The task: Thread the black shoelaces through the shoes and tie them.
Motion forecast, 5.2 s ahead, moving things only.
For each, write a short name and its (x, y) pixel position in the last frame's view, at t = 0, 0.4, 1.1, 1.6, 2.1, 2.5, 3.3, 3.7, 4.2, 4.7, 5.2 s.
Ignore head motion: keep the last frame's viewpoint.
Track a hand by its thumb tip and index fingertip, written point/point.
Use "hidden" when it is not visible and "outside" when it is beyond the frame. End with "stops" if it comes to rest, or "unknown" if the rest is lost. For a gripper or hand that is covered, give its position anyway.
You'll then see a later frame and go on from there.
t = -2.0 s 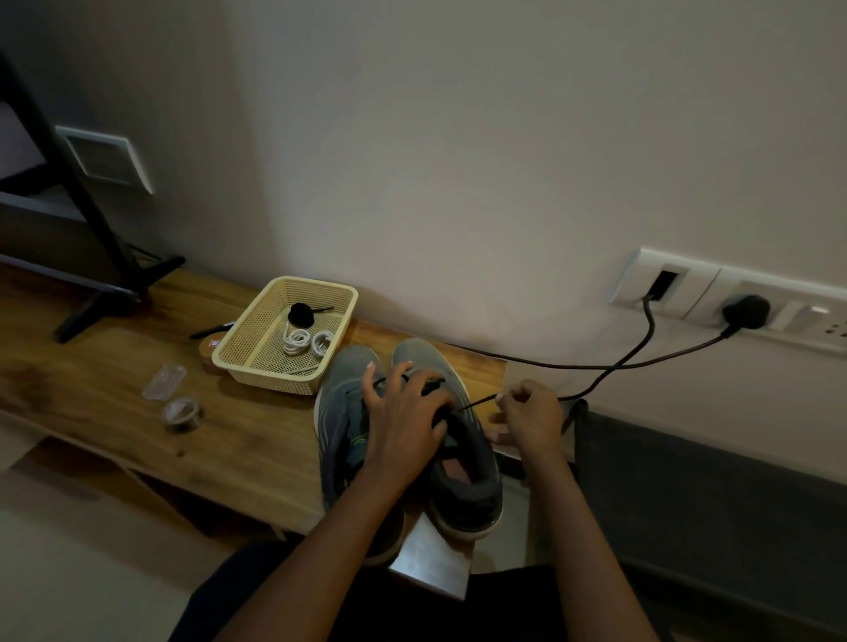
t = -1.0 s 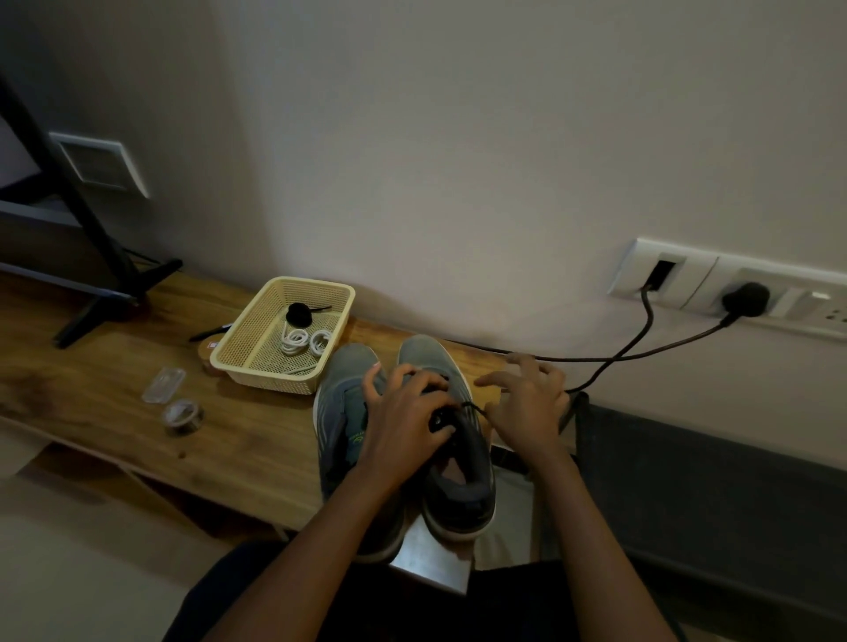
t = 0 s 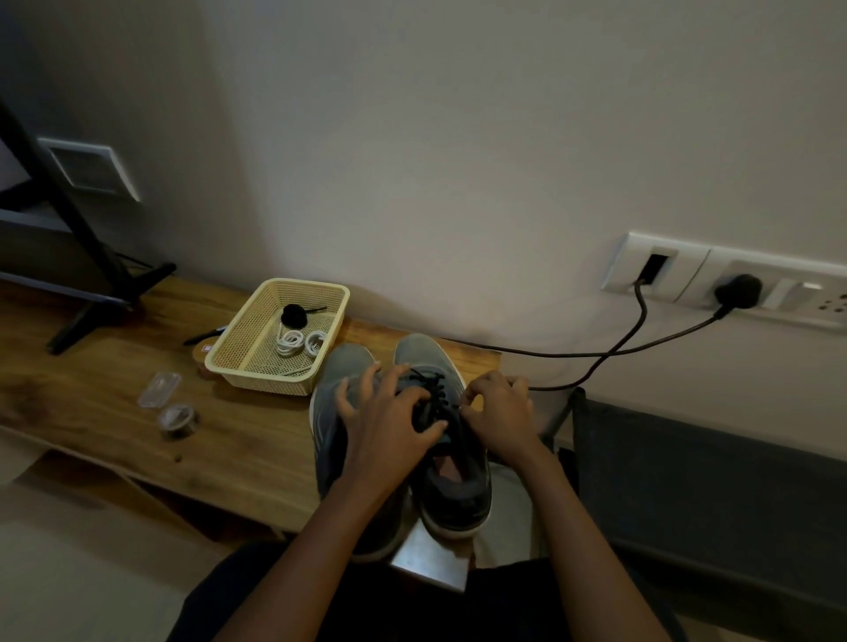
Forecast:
left hand: (442, 410)/(429, 388) (415, 412)/(406, 394) (418, 408)/(409, 412) (418, 410)/(409, 414) (419, 407)/(407, 413) (421, 407)/(408, 411) (422, 407)/(409, 406) (429, 381)/(432, 377) (427, 388)/(425, 390) (412, 382)/(415, 392) (426, 382)/(433, 381)
right hand: (460, 399)/(459, 397) (468, 394)/(469, 396) (492, 381)/(488, 378) (458, 400)/(452, 396) (455, 401)/(445, 396) (481, 387)/(471, 378) (478, 389)/(477, 388) (448, 386)/(440, 383) (442, 394)/(443, 399) (449, 393)/(446, 398) (442, 389)/(430, 385)

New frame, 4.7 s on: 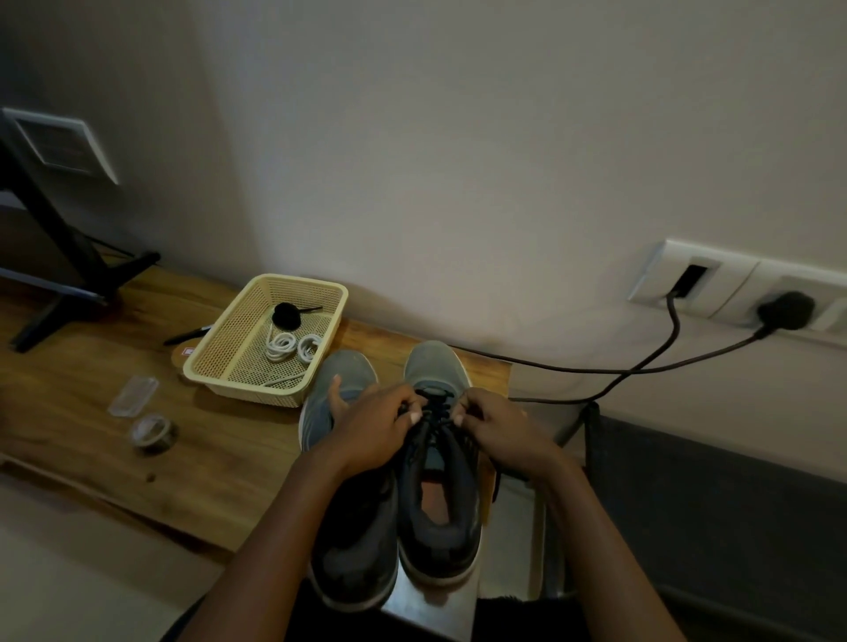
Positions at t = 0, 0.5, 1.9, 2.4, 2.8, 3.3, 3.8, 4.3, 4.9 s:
left hand: (416, 400)/(419, 412) (432, 400)/(439, 398) (428, 397)/(431, 401) (415, 381)/(418, 381) (425, 386)/(434, 378) (438, 460)/(414, 381) (419, 417)/(410, 391) (421, 416)/(408, 375) (402, 401)/(405, 392)
right hand: (457, 414)/(453, 420) (449, 409)/(436, 403) (447, 401)/(446, 410) (468, 386)/(465, 395) (451, 390)/(447, 395) (440, 458)/(446, 413) (460, 486)/(464, 462) (463, 464)/(475, 447) (505, 409)/(509, 400)

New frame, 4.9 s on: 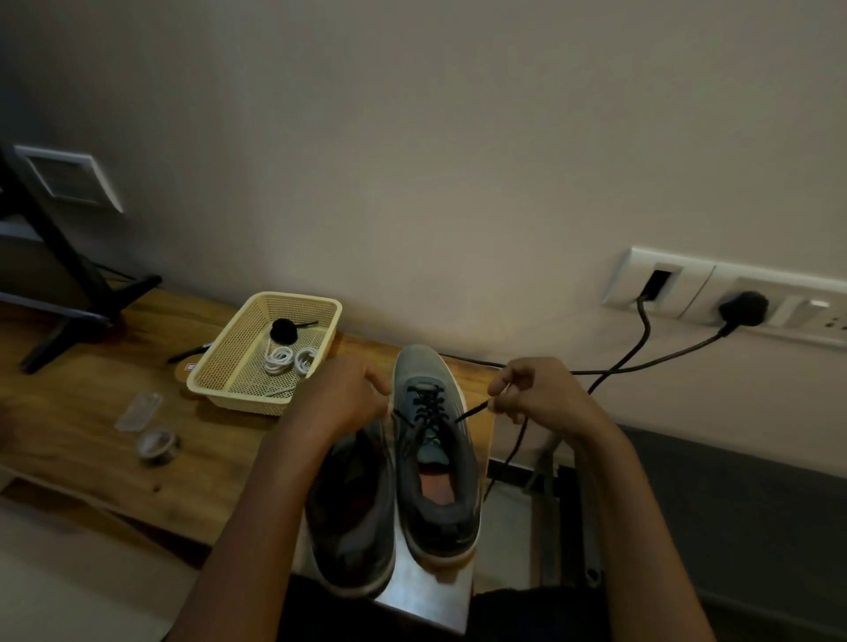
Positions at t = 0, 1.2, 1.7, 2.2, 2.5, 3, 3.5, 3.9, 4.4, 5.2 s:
black shoelace: (429, 413) (450, 372) (430, 425) (427, 424) (431, 430) (433, 425) stops
black shoelace: (283, 331) (283, 331) (283, 331) (283, 331) (283, 331) (283, 331) (283, 331) (291, 327) (282, 332) (301, 378)
left hand: (394, 403)/(397, 394) (434, 383)/(442, 411) (439, 466)/(436, 471) (415, 463)/(419, 430) (395, 453)/(413, 447) (442, 459)/(438, 447) (361, 423)/(366, 399) (285, 332)/(290, 324) (271, 328)/(268, 332) (277, 388)/(291, 378)
right hand: (490, 407)/(493, 398) (482, 322)/(475, 313) (446, 450)/(441, 449) (454, 440)/(434, 438) (488, 429)/(485, 442) (470, 408)/(463, 414) (434, 391)/(416, 384) (357, 395)/(344, 399) (371, 389)/(359, 396) (386, 366)/(379, 365)

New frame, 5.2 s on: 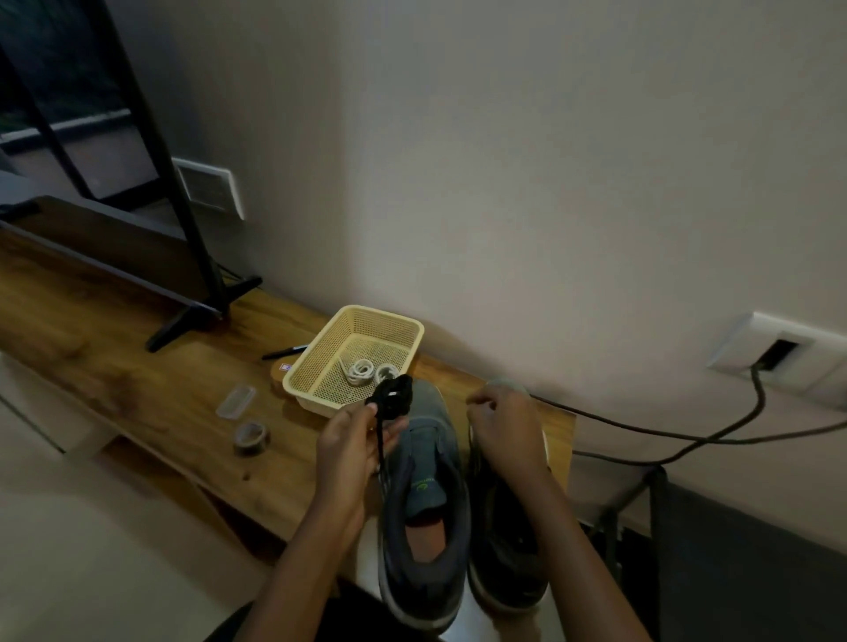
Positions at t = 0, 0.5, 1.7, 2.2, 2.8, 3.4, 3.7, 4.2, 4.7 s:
black shoelace: (390, 397) (435, 401) (468, 379) (422, 362) (450, 368) (570, 12) (486, 101) (440, 92) (554, 185)
left hand: (374, 405)/(388, 397) (412, 413)/(411, 399) (371, 384)/(380, 409) (391, 372)/(408, 376) (279, 246)/(303, 267) (436, 50)/(442, 100) (193, 129)/(183, 148) outside/(447, 4) (350, 271)/(338, 308)
right hand: (475, 399)/(467, 396) (451, 397)/(438, 377) (486, 378)/(477, 369) (499, 373)/(482, 364) (595, 370)/(580, 340) (632, 79)/(624, 126) (840, 111)/outside (681, 154)/(628, 130) (767, 132)/(755, 134)

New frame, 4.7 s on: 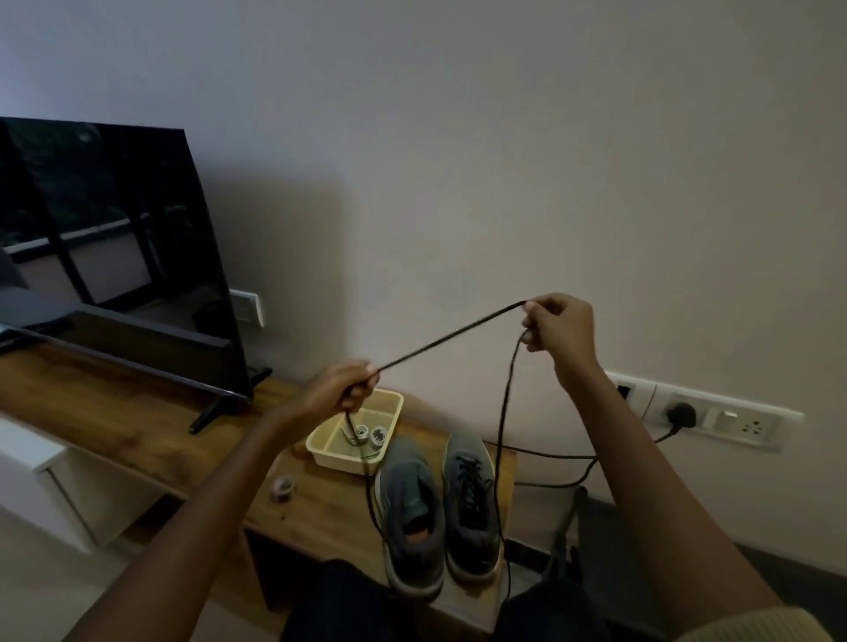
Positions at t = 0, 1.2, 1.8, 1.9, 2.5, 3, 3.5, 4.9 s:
black shoelace: (453, 335) (431, 427) (432, 435) (437, 443) (439, 449) (443, 440) stops
left hand: (373, 369)/(372, 386) (406, 434)/(411, 435) (405, 435)/(410, 434) (411, 442)/(414, 441) (414, 447)/(414, 436) (412, 467)/(412, 461) (418, 467)/(419, 466) (418, 472)/(415, 481)
right hand: (532, 307)/(524, 310) (440, 427)/(436, 424) (446, 440)/(442, 420) (445, 435)/(438, 415) (425, 453)/(423, 453) (431, 452)/(429, 457) (425, 452)/(425, 460) (414, 475)/(436, 475)

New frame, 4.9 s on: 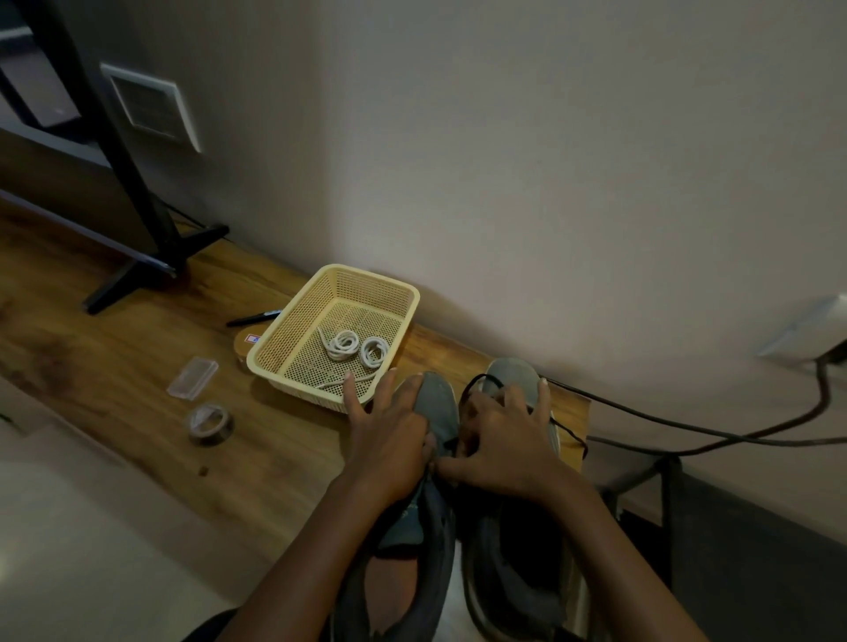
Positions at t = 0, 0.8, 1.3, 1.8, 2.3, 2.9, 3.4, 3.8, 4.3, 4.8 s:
black shoelace: (475, 381) (460, 428) (443, 432) (439, 436) (433, 444) (436, 443) (428, 443) stops
left hand: (434, 431)/(427, 440) (373, 378)/(379, 386) (434, 424)/(432, 408) (410, 396)/(406, 406) (419, 435)/(413, 422) (414, 413)/(408, 390) (362, 390)/(366, 401) (426, 429)/(420, 418) (387, 401)/(392, 383) (394, 398)/(389, 405)
right hand: (427, 450)/(464, 441) (454, 449)/(470, 452) (426, 442)/(442, 437) (443, 443)/(453, 450) (437, 441)/(450, 445) (441, 438)/(449, 438) stops

